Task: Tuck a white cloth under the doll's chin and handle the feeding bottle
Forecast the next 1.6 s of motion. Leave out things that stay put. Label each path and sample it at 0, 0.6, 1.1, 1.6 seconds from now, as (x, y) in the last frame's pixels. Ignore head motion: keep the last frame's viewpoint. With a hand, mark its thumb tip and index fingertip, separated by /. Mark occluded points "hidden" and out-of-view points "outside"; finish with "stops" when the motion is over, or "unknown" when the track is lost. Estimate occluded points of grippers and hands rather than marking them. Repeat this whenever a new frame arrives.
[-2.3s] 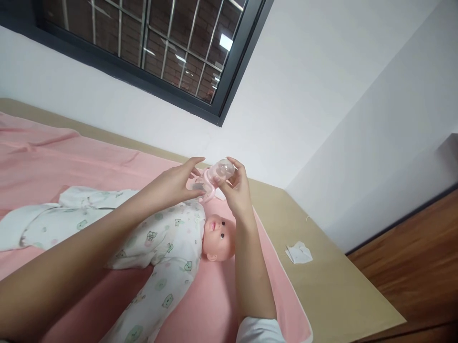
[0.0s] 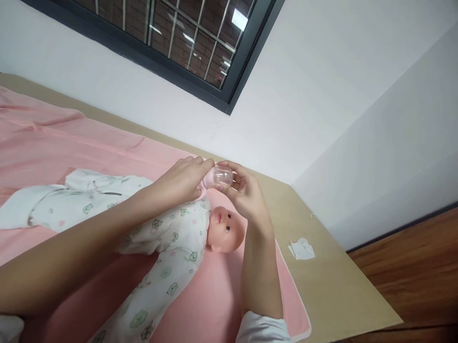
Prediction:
feeding bottle with pink handles: (206, 178) (205, 181) (199, 169) (189, 161)
clear bottle cap: (224, 176) (224, 178) (247, 163) (252, 201)
left hand: (194, 183)/(208, 174) (193, 185)/(208, 177) (194, 175)/(207, 142) (191, 171)/(194, 150)
right hand: (212, 183)/(216, 162) (214, 185)/(218, 164) (244, 165)/(249, 150) (252, 201)/(255, 196)

